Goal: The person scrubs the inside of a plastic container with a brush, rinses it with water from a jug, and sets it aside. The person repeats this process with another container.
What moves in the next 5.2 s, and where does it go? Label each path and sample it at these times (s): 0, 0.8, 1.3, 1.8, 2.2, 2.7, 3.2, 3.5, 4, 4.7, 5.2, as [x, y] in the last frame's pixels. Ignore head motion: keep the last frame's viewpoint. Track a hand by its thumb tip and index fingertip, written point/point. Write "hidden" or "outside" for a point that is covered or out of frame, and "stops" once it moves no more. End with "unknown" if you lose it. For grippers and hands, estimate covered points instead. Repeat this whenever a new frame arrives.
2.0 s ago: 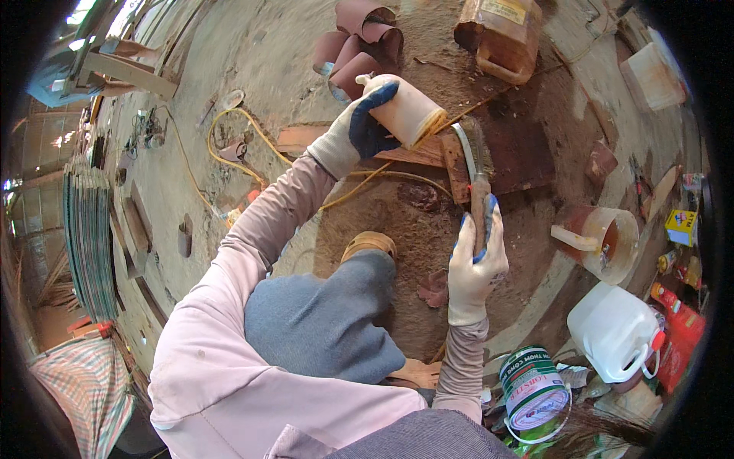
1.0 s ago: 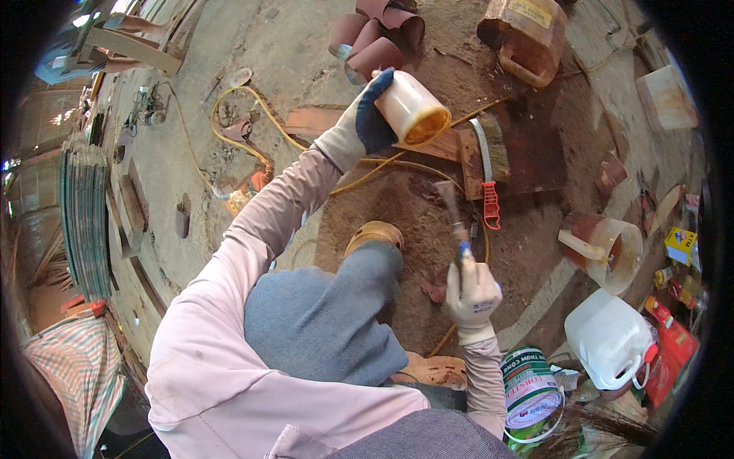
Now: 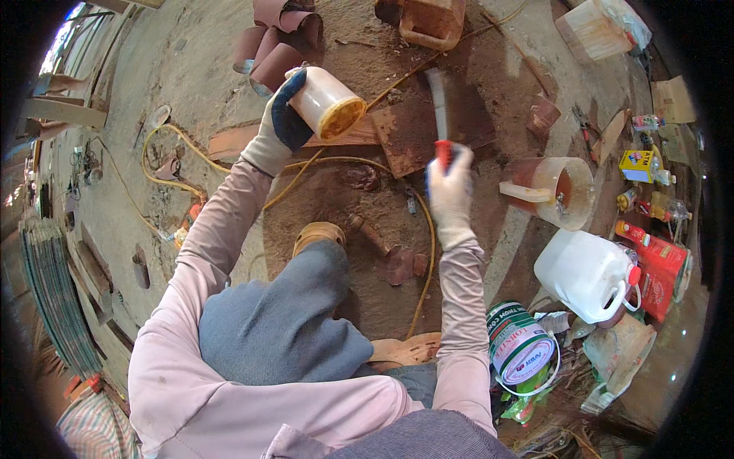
stained white plastic cup: [327, 103] [380, 79] [391, 73] [417, 79] [414, 93] [428, 104] [418, 88] [428, 78] [426, 77] [426, 84] [417, 85]
red-handled wire brush: [442, 130] [419, 134] [405, 116] [411, 126] [445, 125] [464, 139] [459, 117] [429, 118] [422, 117] [434, 129] [420, 126]
left hand: [296, 74]/[311, 71] [361, 43]/[359, 61] [399, 44]/[373, 34] [432, 51]/[408, 33] [420, 73]/[399, 51] [438, 71]/[426, 63] [428, 63]/[417, 52] [436, 37]/[442, 36] [435, 42]/[438, 44] [437, 47]/[440, 52] [426, 46]/[429, 49]
right hand: [436, 156]/[451, 147] [448, 162]/[447, 138] [405, 130]/[405, 137] [394, 137]/[396, 142] [452, 135]/[456, 130] [452, 148]/[463, 145] [462, 132]/[464, 126] [413, 117]/[408, 123] [415, 119]/[402, 122] [424, 133]/[422, 132] [408, 135]/[416, 128]

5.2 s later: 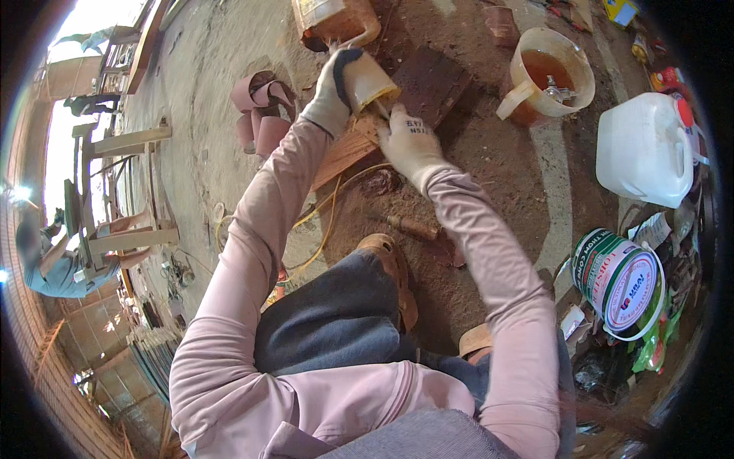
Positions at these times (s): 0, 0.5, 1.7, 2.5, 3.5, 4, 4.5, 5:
stained white plastic cup: [368, 83] [376, 89] [372, 84] [378, 65] [369, 71] [367, 77] [385, 93] [385, 56]
red-handled wire brush: [384, 112] [389, 122] [400, 86] [385, 113] [376, 122] [369, 118] [383, 134] [409, 53]
left hand: [346, 50]/[354, 49] [358, 57]/[364, 59] [352, 49]/[359, 52] [350, 32]/[350, 34] [342, 39]/[347, 37] [344, 43]/[345, 39] [364, 49]/[367, 52] [364, 27]/[385, 26]
right hand: [387, 125]/[393, 116] [380, 130]/[380, 136] [417, 95]/[406, 83] [395, 114]/[399, 108] [370, 131]/[376, 133] [375, 119]/[384, 109] [373, 141]/[372, 146] [433, 46]/[428, 40]

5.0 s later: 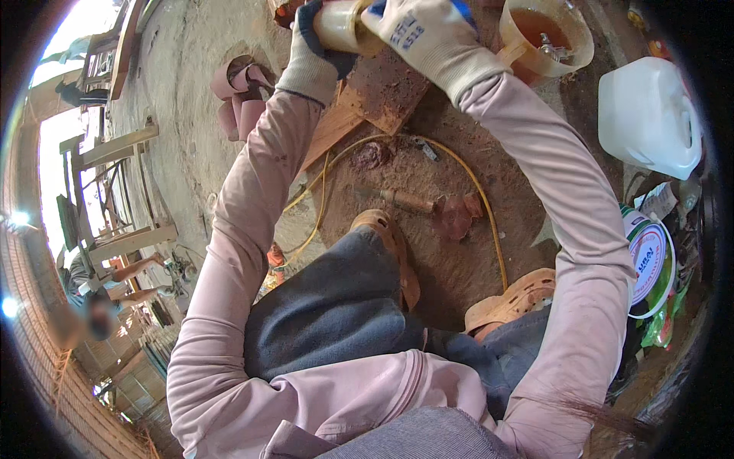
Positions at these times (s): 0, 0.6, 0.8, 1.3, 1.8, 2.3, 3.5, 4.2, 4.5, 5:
stained white plastic cup: [346, 26] [343, 44] [349, 44] [326, 48] [331, 31] [343, 40] [364, 47] [347, 29] [357, 60] [351, 24]
red-handled wire brush: [369, 18] [381, 34] [357, 83] [351, 81] [351, 31] [367, 29] [400, 47] [380, 66] [388, 54] [399, 46]
left hand: [319, 1]/outside [300, 18]/[312, 13] [317, 10]/[328, 8] [289, 19]/[309, 10] [301, 1]/outside [310, 5]/[334, 7] [323, 17]/[324, 18] outside [328, 26]/[326, 22] [314, 2]/outside
right hand: [395, 8]/[388, 3] [388, 45]/[391, 38] [361, 86]/[369, 81] [347, 90]/[351, 90] [370, 42]/[371, 35] [376, 36]/[380, 26] [405, 62]/[400, 50] [372, 79]/[366, 86] [408, 61]/[406, 56] [400, 54]/[414, 52]

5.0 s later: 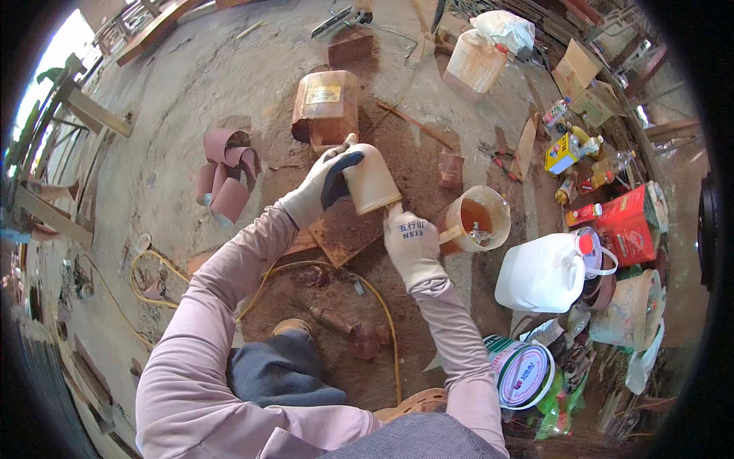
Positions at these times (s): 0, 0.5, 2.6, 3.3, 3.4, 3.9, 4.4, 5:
stained white plastic cup: [370, 179] [366, 211] [345, 180] [339, 178] [347, 178] [347, 186] [352, 179] [353, 158]
red-handled wire brush: [389, 209] [380, 229] [355, 194] [359, 198] [365, 198] [364, 208] [366, 195] [375, 174]
left hand: [360, 150]/[367, 150] [361, 173]/[358, 172] [339, 147]/[349, 153] [335, 148]/[345, 158] [344, 151]/[355, 161] [344, 148]/[353, 151] [352, 146]/[355, 149] [351, 129]/[364, 141]
right hand: [388, 215]/[396, 217] [373, 235]/[384, 238] [363, 204]/[365, 197] [364, 216]/[374, 205] [369, 214]/[383, 206] [360, 213]/[367, 203] [371, 211]/[366, 197] [377, 194]/[379, 186]

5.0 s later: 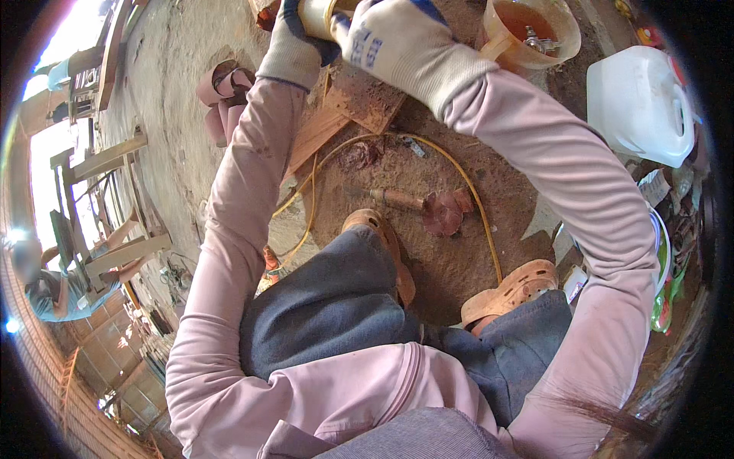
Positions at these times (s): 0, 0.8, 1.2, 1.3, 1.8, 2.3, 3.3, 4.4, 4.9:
stained white plastic cup: [326, 16] [345, 34] [345, 51] [359, 37] [337, 16] [349, 61] [329, 62] [324, 67] [349, 61]
red-handled wire brush: [344, 15] [369, 39] [371, 48] [390, 31] [377, 31] [377, 90] [349, 86] [359, 97] [392, 87]
left hand: outside [310, 0]/[310, 1] [334, 25]/[322, 8] [337, 21]/[317, 9] [303, 9]/[316, 3] [334, 29]/[340, 25] [305, 28]/[313, 26] [289, 40]/[312, 40] [318, 34]/[316, 44]
right hand: [360, 35]/[359, 25] [374, 57]/[373, 49] [388, 56]/[387, 47] [392, 58]/[391, 47] [381, 48]/[386, 46] [372, 89]/[384, 92] [341, 85]/[350, 99] [396, 114]/[404, 99] [410, 99]/[411, 79]

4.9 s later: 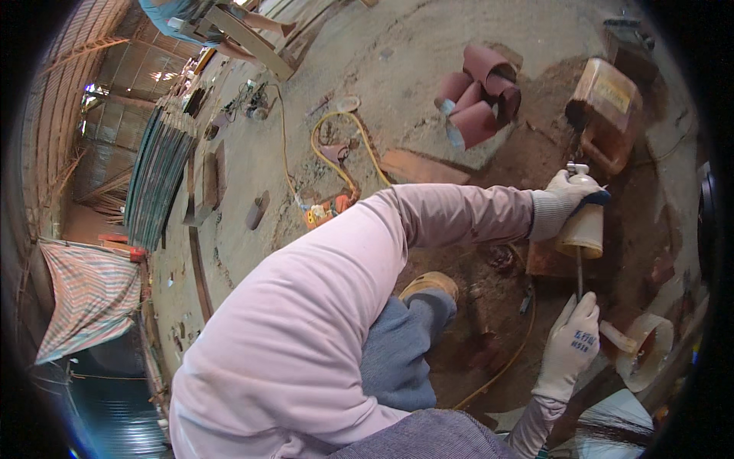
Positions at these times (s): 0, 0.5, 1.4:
stained white plastic cup: [583, 221] [586, 229] [568, 227]
red-handled wire brush: [579, 281] [582, 269] [563, 265]
left hand: [600, 186]/[585, 179] [603, 206]/[572, 183] [596, 200]/[592, 197]
right hand: [575, 302]/[589, 295] [569, 284]/[583, 267] [570, 268]/[555, 266]

